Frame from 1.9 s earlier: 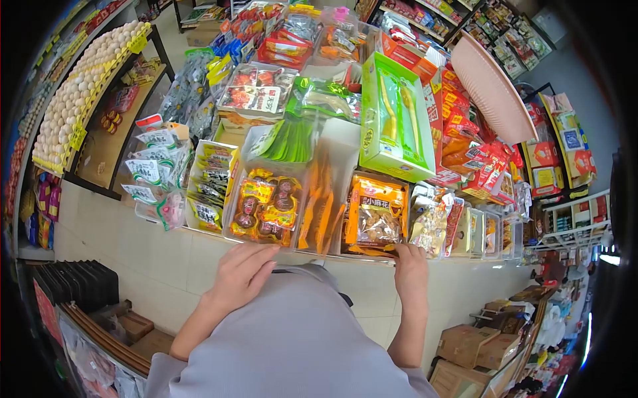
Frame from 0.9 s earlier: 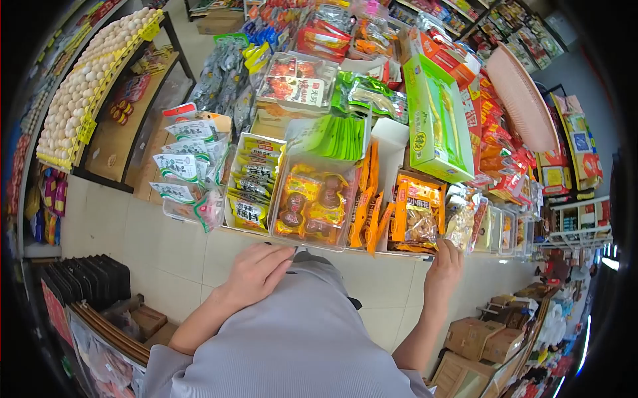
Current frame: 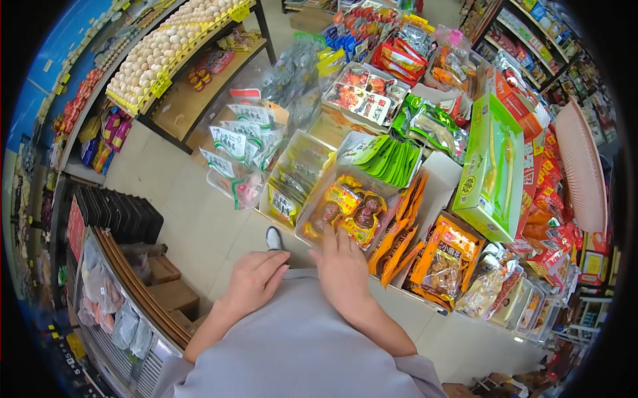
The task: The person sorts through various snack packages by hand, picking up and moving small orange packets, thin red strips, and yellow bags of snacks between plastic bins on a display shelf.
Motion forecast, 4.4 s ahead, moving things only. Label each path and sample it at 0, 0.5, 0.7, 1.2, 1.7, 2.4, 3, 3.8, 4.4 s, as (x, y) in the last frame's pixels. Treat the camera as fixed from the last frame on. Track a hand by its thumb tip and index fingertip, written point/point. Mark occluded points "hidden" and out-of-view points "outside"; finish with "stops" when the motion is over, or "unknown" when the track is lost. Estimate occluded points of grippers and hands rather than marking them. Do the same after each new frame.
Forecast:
yellow packet of braised eggs: (332, 209) (337, 204) (338, 204) (353, 216) (272, 233) (258, 201) (265, 206) (349, 219) (339, 202)
left hand: (285, 268)/(287, 255) (253, 234)/(259, 222) (239, 223)/(248, 211) (265, 227)/(279, 197) (281, 244)/(292, 227) (254, 192)/(268, 189) (261, 196)/(275, 192) (299, 231)/(309, 207) (293, 245)/(303, 230)
right hand: (314, 251)/(331, 225) (319, 214)/(339, 205) (323, 212)/(342, 207) (337, 236)/(347, 225) (300, 247)/(301, 229) (344, 240)/(360, 225) (344, 220)/(371, 209) (353, 226)/(353, 232) (330, 216)/(345, 206)

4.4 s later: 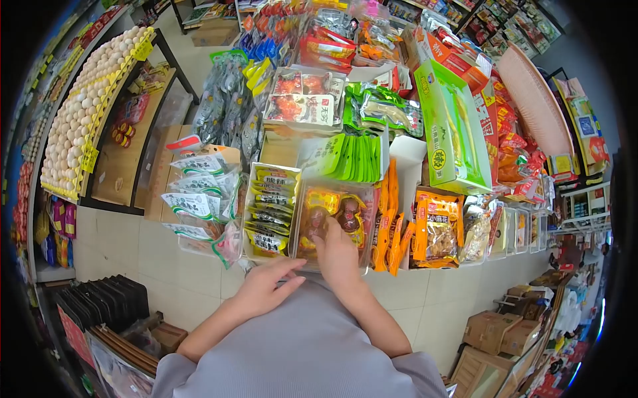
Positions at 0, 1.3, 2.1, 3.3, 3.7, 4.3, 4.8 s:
left hand: (302, 281)/(303, 263) (261, 259)/(270, 262) (262, 262)/(274, 260) (265, 258)/(277, 263) (228, 280)/(234, 279) (182, 238)/(186, 228) (189, 242)/(194, 237)
right hand: (318, 235)/(328, 219) (314, 246)/(317, 238) (308, 264)/(309, 254) (308, 260)/(309, 251) (310, 256)/(312, 249) (293, 231)/(300, 218) (297, 231)/(305, 222)

